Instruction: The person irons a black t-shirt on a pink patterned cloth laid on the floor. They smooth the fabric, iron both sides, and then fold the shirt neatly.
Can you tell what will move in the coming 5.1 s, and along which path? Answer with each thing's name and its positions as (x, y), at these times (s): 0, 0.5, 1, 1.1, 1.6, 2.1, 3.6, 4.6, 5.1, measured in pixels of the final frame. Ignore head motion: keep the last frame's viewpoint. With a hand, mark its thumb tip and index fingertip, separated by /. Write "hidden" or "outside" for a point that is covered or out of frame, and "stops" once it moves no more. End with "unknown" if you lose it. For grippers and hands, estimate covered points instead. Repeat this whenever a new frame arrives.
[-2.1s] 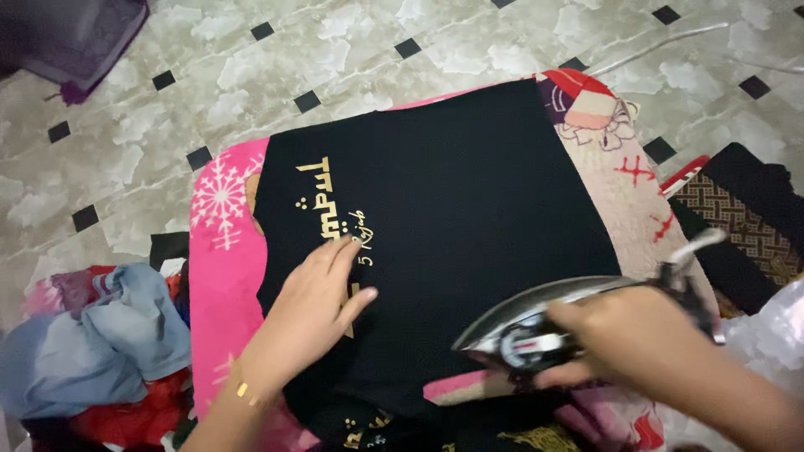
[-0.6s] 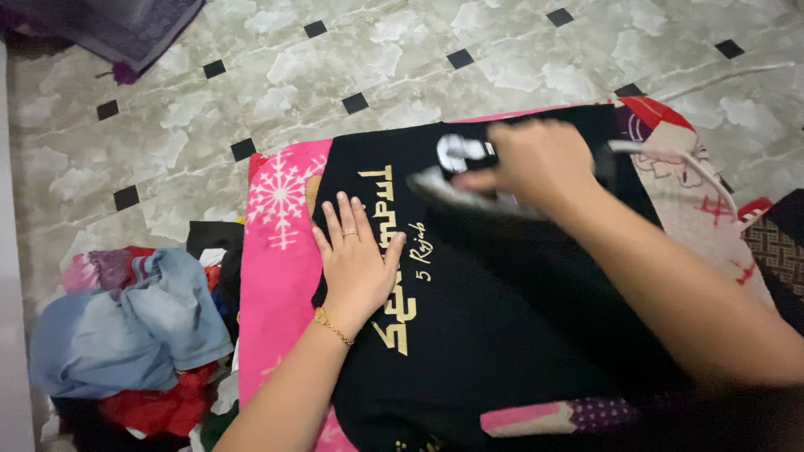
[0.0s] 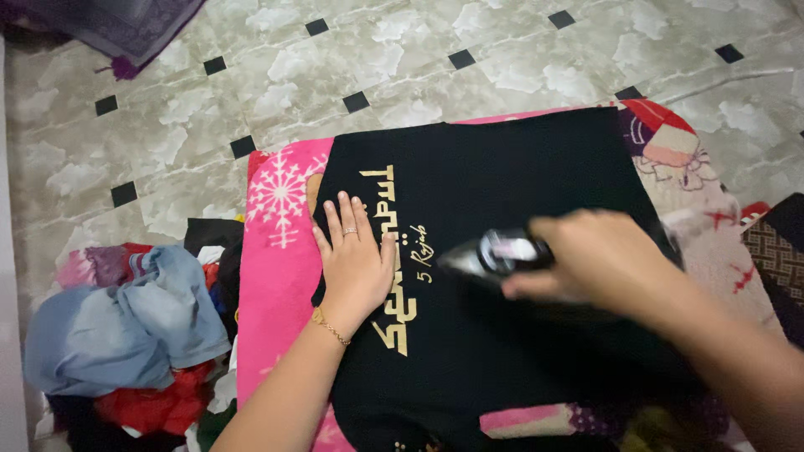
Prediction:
black and silver clothes iron: (546, 264) (506, 174) (539, 262) (550, 302) (405, 171) (522, 290) (521, 316) (526, 342) (554, 350)
left hand: (389, 237)/(352, 201) (392, 238)/(352, 202) (337, 210)/(305, 200) (332, 205)/(308, 203) (327, 207)/(311, 211) (329, 213)/(314, 218) (354, 391)/(329, 411) (337, 422)/(322, 436) (325, 346)/(296, 331)
right hand: (510, 297)/(544, 250) (448, 171)/(502, 147) (484, 286)/(528, 248) (503, 327)/(541, 281) (346, 166)/(398, 143) (475, 313)/(517, 265) (516, 331)/(476, 284) (529, 376)/(476, 334) (553, 390)/(491, 338)

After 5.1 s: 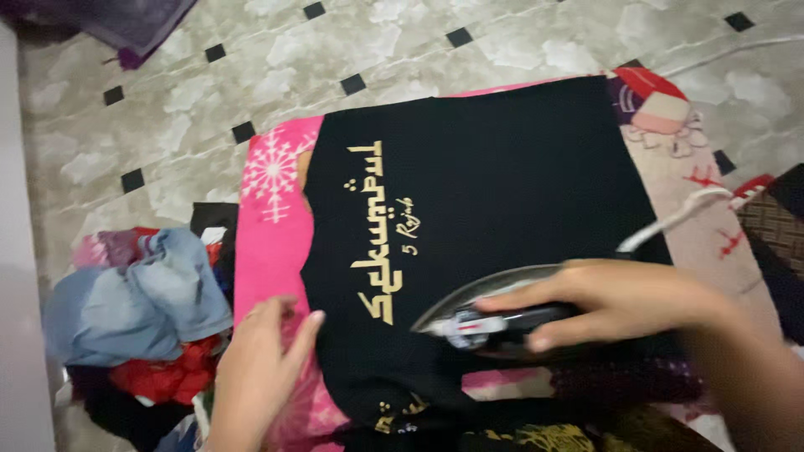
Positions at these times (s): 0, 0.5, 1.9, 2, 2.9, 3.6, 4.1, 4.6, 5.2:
black and silver clothes iron: (534, 316) (625, 280) (507, 117) (519, 131) (645, 333) (655, 144) (677, 237) (628, 128) (675, 241)
left hand: (316, 316)/(290, 303) (446, 234)/(415, 183) (443, 240)/(408, 189) (443, 240)/(408, 190) (434, 234)/(402, 186) (435, 239)/(403, 190) stops
right hand: (532, 354)/(474, 306) (630, 281)/(609, 233) (475, 77)/(482, 49) (487, 96)/(483, 65) (607, 381)/(551, 321) (616, 95)/(641, 56) (659, 214)/(674, 176) (603, 82)/(622, 60) (641, 199)/(655, 160)

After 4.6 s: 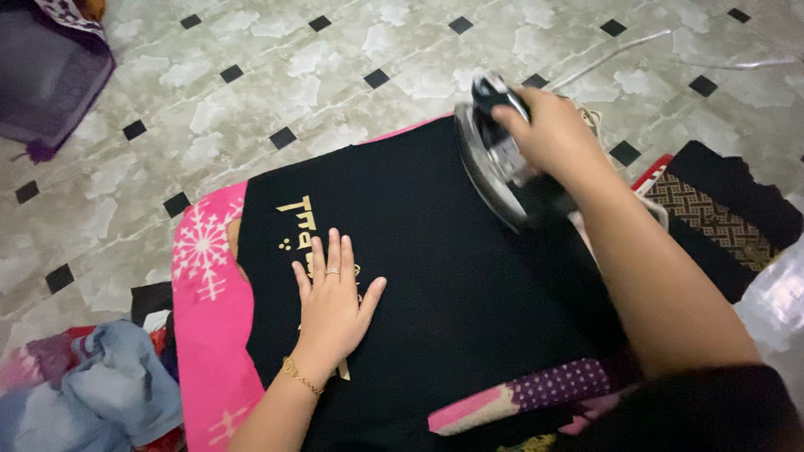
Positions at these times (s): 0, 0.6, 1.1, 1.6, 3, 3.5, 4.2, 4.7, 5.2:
black and silver clothes iron: (515, 157) (562, 243) (610, 79) (618, 108) (625, 117) stops
black t-shirt with gold lettering: (427, 270) (427, 270) (427, 270) (424, 270) (416, 242) (415, 242) (422, 237) (417, 232) (418, 232)
left hand: (381, 280)/(342, 239) (381, 283)/(343, 241) (348, 353)/(310, 311) (311, 392)/(254, 375) (284, 318)/(282, 311) (302, 338)/(307, 316) (299, 297)/(284, 285) (291, 326)/(293, 311) (407, 354)/(377, 286)
right hand: (496, 114)/(510, 91) (550, 211)/(556, 173) (604, 105)/(607, 104) (595, 165)/(602, 153) (582, 284)/(597, 264) (490, 398)/(470, 360) (501, 161)/(498, 163) (574, 242)/(562, 235) (494, 267)/(511, 210)

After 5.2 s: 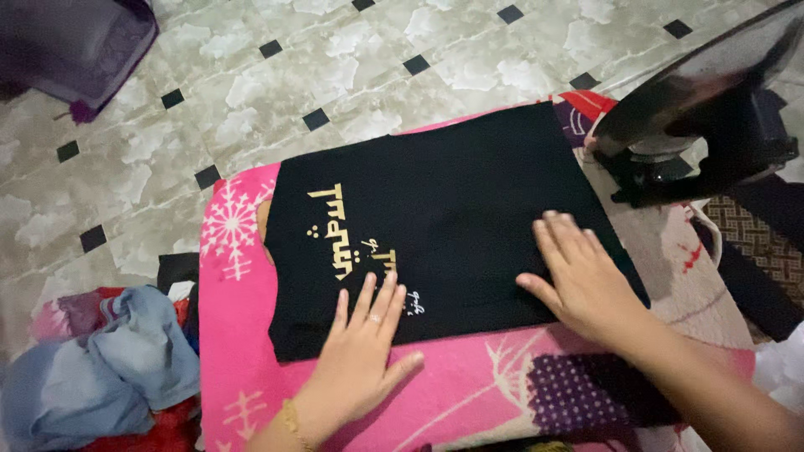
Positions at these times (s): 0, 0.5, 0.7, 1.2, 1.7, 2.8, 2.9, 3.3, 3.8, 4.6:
black and silver clothes iron: (701, 123) (701, 123) (701, 123) (701, 123) (701, 123) (701, 123) (701, 123) (701, 123) (701, 123) (668, 132)
black t-shirt with gold lettering: (446, 232) (443, 239) (443, 250) (441, 236) (446, 253) (460, 254) (459, 256) (462, 254) (453, 250) (456, 250)
left hand: (425, 357)/(399, 285) (314, 142)/(290, 163) (330, 160)/(328, 180) (272, 111)/(276, 98) (283, 227)/(295, 235) (320, 270)/(329, 238) (304, 281)/(326, 246) (291, 254)/(316, 240) (306, 217)/(302, 208) (410, 248)/(375, 201)
right hand: (524, 276)/(547, 217) (499, 133)/(485, 105) (497, 134)/(486, 117) (523, 135)/(518, 119) (552, 210)/(543, 194) (381, 394)/(345, 326) (413, 439)/(372, 421) (467, 343)/(469, 329) (564, 242)/(579, 210) (693, 131)/(700, 146)

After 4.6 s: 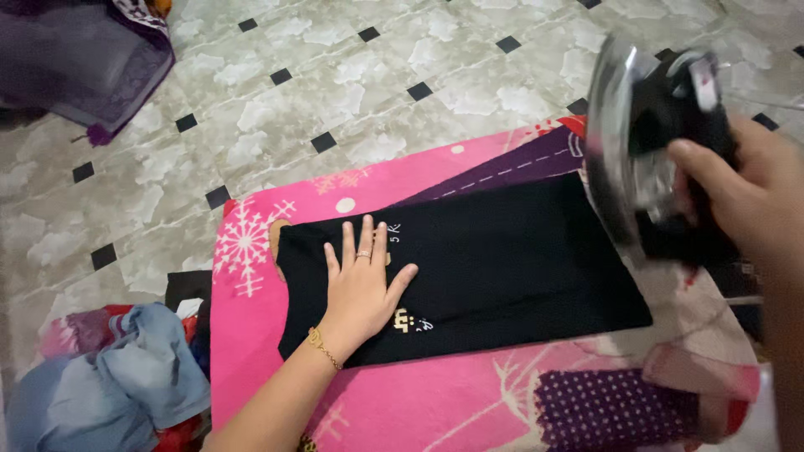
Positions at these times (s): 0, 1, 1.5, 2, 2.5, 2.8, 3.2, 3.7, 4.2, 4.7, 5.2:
black and silver clothes iron: (660, 157) (554, 317) (489, 214) (585, 304) (585, 235) (613, 303) (588, 215) (553, 323) (412, 229) (456, 295) (382, 273)
left hand: (413, 268)/(378, 223) (298, 218)/(281, 212) (295, 216)/(260, 208) (490, 292)/(464, 233) (491, 295)/(462, 236) (496, 310)/(473, 247) (515, 346)/(493, 275) (369, 245)/(328, 210) (296, 223)/(282, 230) (288, 224)/(278, 227) (263, 219)/(262, 225)
right hand: (684, 156)/(691, 170) (540, 287)/(544, 247) (463, 169)/(477, 153) (579, 264)/(599, 229) (572, 180)/(594, 156) (615, 257)/(643, 229) (582, 158)/(605, 150) (559, 287)/(558, 235) (371, 195)/(377, 167) (435, 283)/(424, 242) (349, 258)/(345, 221)

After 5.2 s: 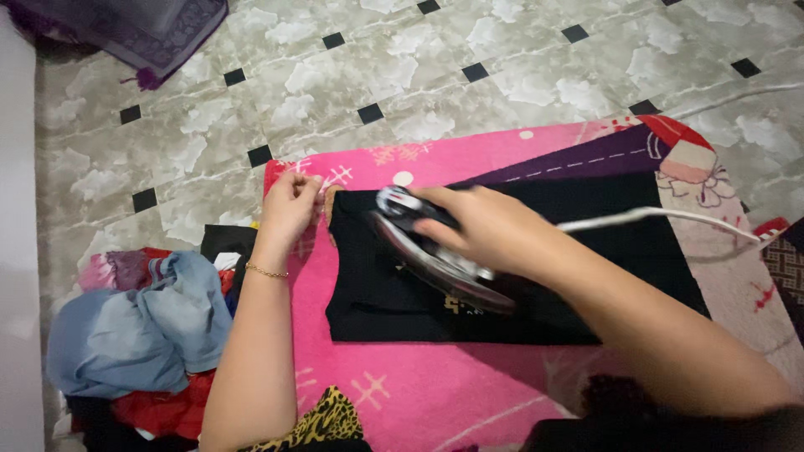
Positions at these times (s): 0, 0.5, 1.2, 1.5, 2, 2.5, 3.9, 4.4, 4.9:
black and silver clothes iron: (452, 251) (486, 268) (544, 290) (487, 288) (545, 301) (543, 243) (649, 246) (694, 239) (744, 318)
left hand: (316, 179)/(312, 186) (312, 178)/(314, 184) (315, 178)/(313, 182) (316, 178)/(314, 182) (317, 179)/(314, 182) (377, 197)/(342, 175) (514, 304)/(495, 238) (553, 369)/(545, 288) (587, 346)/(585, 278)
right hand: (418, 230)/(415, 193) (463, 252)/(456, 210) (531, 292)/(509, 243) (474, 307)/(436, 264) (534, 319)/(494, 272) (514, 215)/(520, 178) (652, 198)/(661, 184) (710, 182)/(730, 166) (760, 272)/(780, 245)

